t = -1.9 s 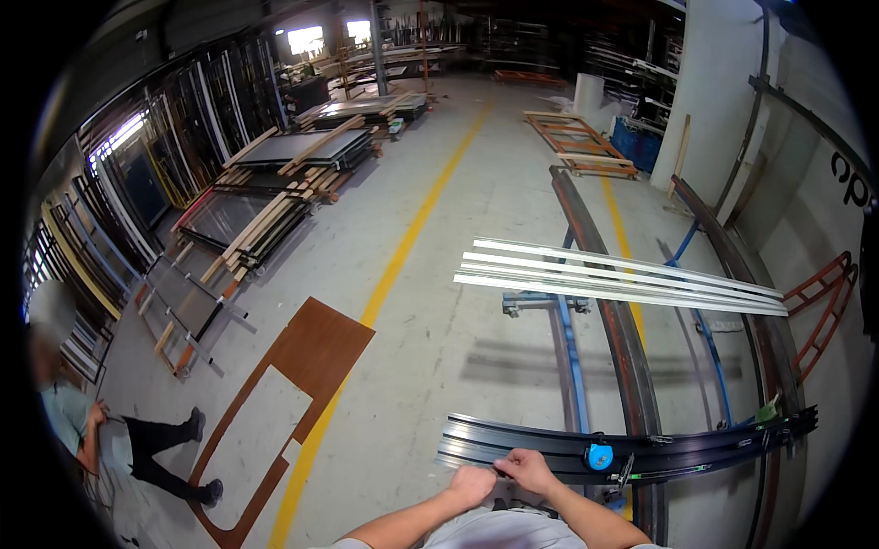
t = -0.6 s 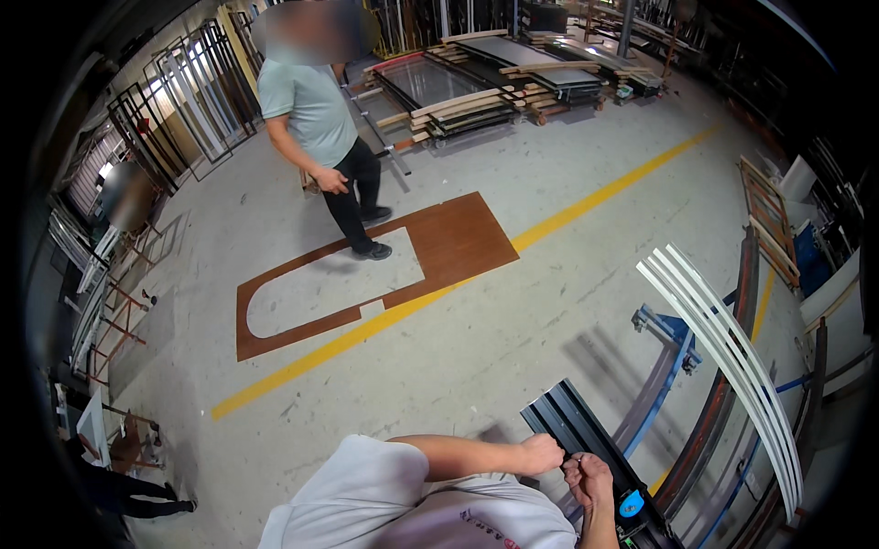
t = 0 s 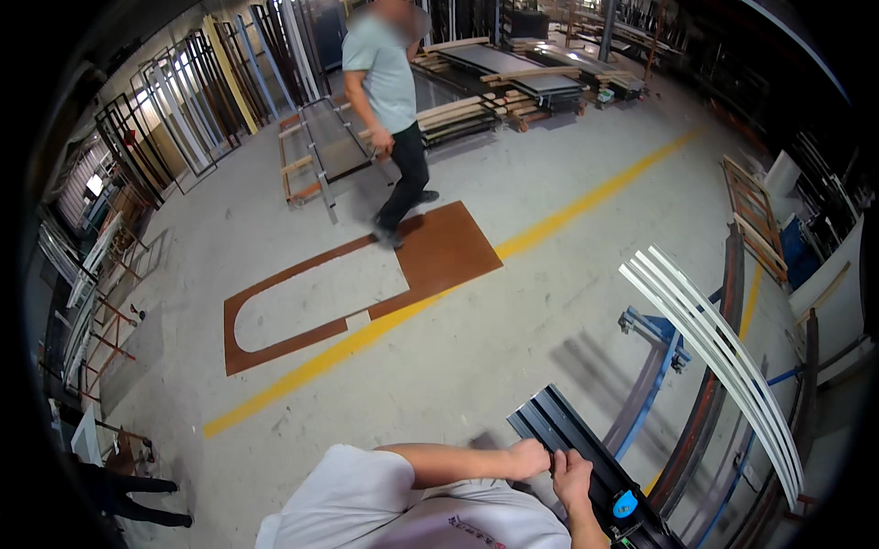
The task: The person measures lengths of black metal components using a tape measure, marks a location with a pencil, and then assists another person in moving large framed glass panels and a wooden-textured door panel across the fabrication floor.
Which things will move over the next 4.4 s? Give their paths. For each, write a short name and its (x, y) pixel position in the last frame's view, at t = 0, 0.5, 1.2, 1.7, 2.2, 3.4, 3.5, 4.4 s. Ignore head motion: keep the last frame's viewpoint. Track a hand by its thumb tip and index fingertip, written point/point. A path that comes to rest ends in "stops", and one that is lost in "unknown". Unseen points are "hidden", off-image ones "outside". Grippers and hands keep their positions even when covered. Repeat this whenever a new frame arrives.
small black and silver rail fitting: (554, 460) (556, 462) (556, 464) (546, 461) (547, 462) (543, 461) (543, 461) (535, 458)
left hand: (536, 468)/(530, 468) (540, 471)/(537, 467) (536, 468)/(539, 461) (530, 453)/(533, 456) (536, 455)/(540, 456) (533, 454)/(537, 456) stops
right hand: (559, 453)/(562, 465) (563, 454)/(565, 452) (562, 466)/(571, 476) (561, 465)/(562, 464) (562, 464)/(563, 462) (553, 470)/(556, 469) (551, 474)/(554, 471) (543, 469)/(549, 469)

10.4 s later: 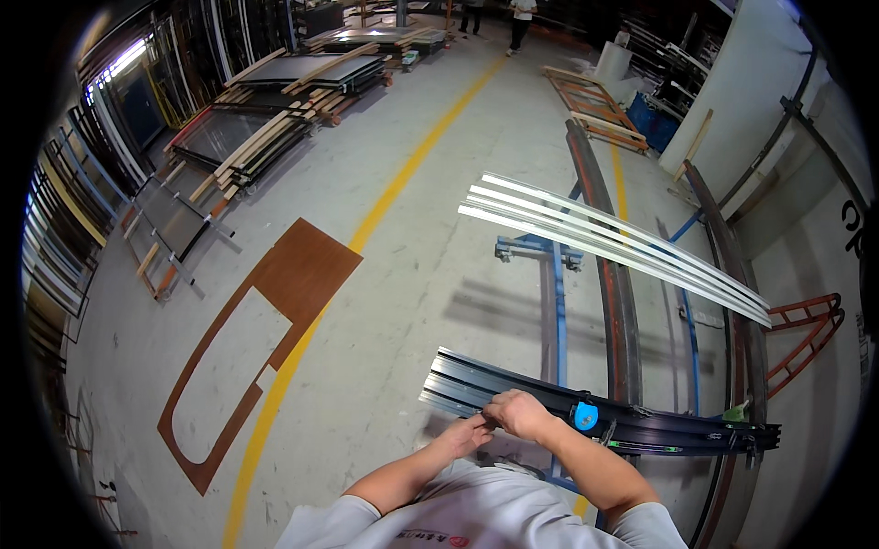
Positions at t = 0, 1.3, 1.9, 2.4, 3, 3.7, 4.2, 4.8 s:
left hand: (485, 417)/(489, 416) (456, 410)/(458, 407) (453, 408)/(453, 407) (474, 416)/(479, 413) (478, 418)/(482, 416) (478, 419)/(481, 415) (477, 419)/(481, 417) (478, 422)/(482, 422)
right hand: (494, 419)/(490, 413) (515, 418)/(515, 415) (516, 421)/(517, 420) (515, 421)/(517, 420) (506, 415)/(507, 413) (509, 410)/(509, 409) (500, 419)/(499, 416) (496, 424)/(498, 421)

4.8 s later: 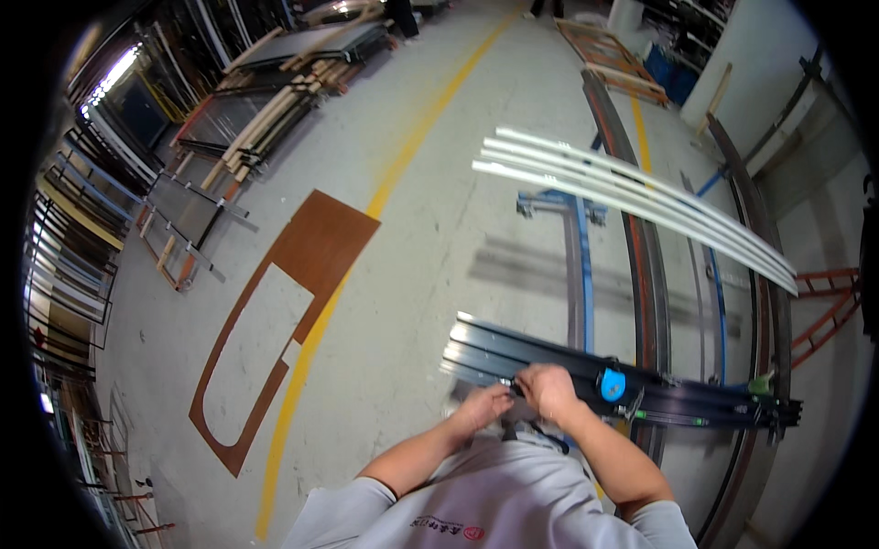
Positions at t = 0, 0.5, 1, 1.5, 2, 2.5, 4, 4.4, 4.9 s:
blue tape measure: (611, 384) (611, 384) (611, 384) (611, 384) (611, 384) (599, 384) (349, 143) (383, 84) (411, 32)
left hand: (503, 389)/(507, 389) (477, 382)/(483, 382) (470, 383)/(473, 385) (462, 376)/(465, 375) (450, 375)/(451, 373) (432, 374)/(435, 375) (354, 143)/(361, 146) (387, 84)/(394, 87) (418, 36)/(421, 41)
right hand: (519, 393)/(522, 390) (526, 389)/(537, 389) (527, 389)/(534, 395) (529, 399)/(530, 390) (509, 390)/(509, 385) (584, 387)/(604, 368) (372, 113)/(378, 114) (396, 70)/(394, 72) (416, 29)/(417, 29)

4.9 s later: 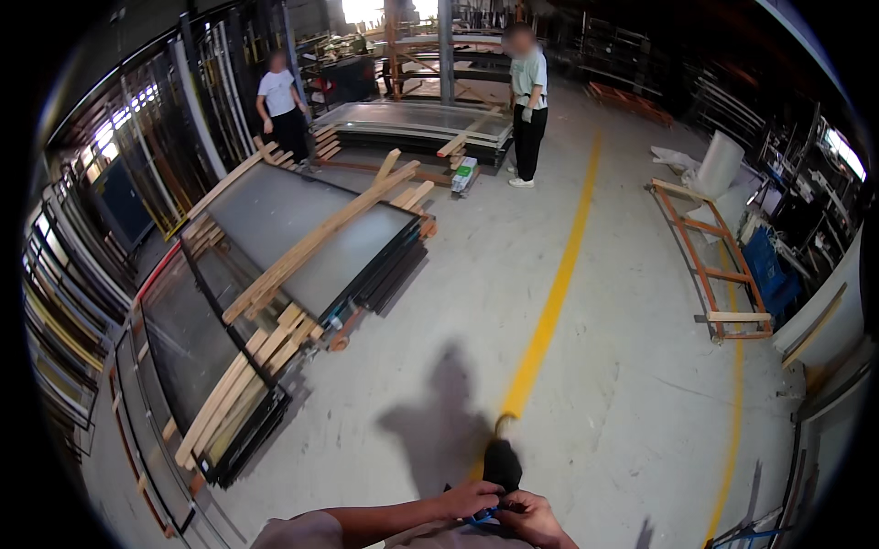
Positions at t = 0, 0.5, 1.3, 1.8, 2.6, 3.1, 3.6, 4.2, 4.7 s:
blue tape measure: (482, 515) (501, 289) (463, 167) (478, 149) (497, 159) (498, 156) stops
left hand: (495, 502)/(500, 500) (500, 294)/(507, 289) (472, 169)/(470, 177) (478, 150)/(481, 153) (495, 159)/(497, 163) (497, 155)/(498, 160) stops
right hand: (496, 511)/(498, 508) (504, 283)/(495, 283) (538, 130)/(538, 131) (481, 146)/(481, 150) (513, 138)/(514, 141) stops

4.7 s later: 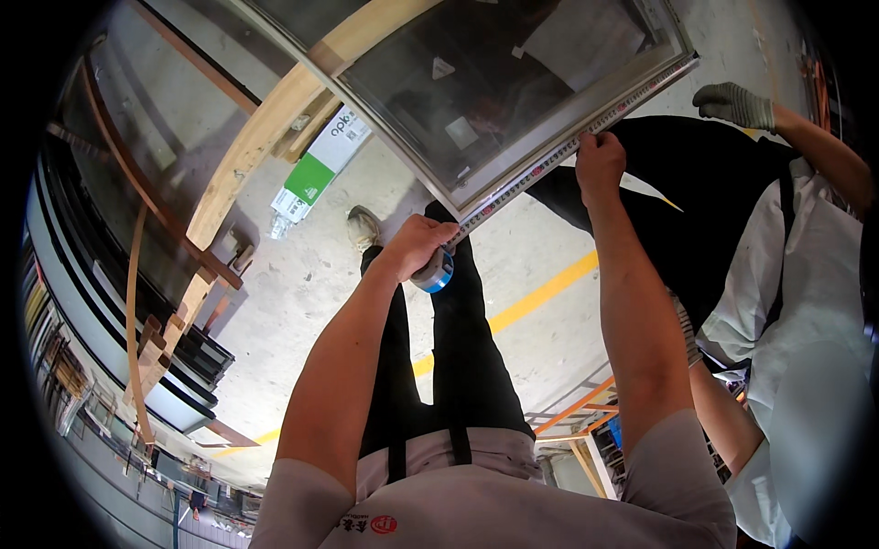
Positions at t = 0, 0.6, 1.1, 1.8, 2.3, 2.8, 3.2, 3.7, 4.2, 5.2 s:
blue tape measure: (434, 272) (394, 373) (381, 449) hidden hidden hidden hidden (319, 507) (298, 508) hidden
left hand: (456, 228)/(452, 247) (398, 339)/(401, 334) (349, 435)/(367, 426) (296, 475)/(307, 468) (262, 480)/(268, 477) (273, 490)/(277, 488) (306, 502)/(307, 501) (315, 506)/(313, 504) (292, 507)/(290, 505) (277, 523)/(276, 520)
right hand: (586, 133)/(586, 139) (451, 226)/(454, 218) outside/(324, 541) (301, 525)/(307, 521) (268, 529)/(270, 525) (288, 539)/(288, 535) outside/(327, 546) (316, 546)/(314, 543) (307, 538)/(305, 535) (281, 545)/(281, 544)

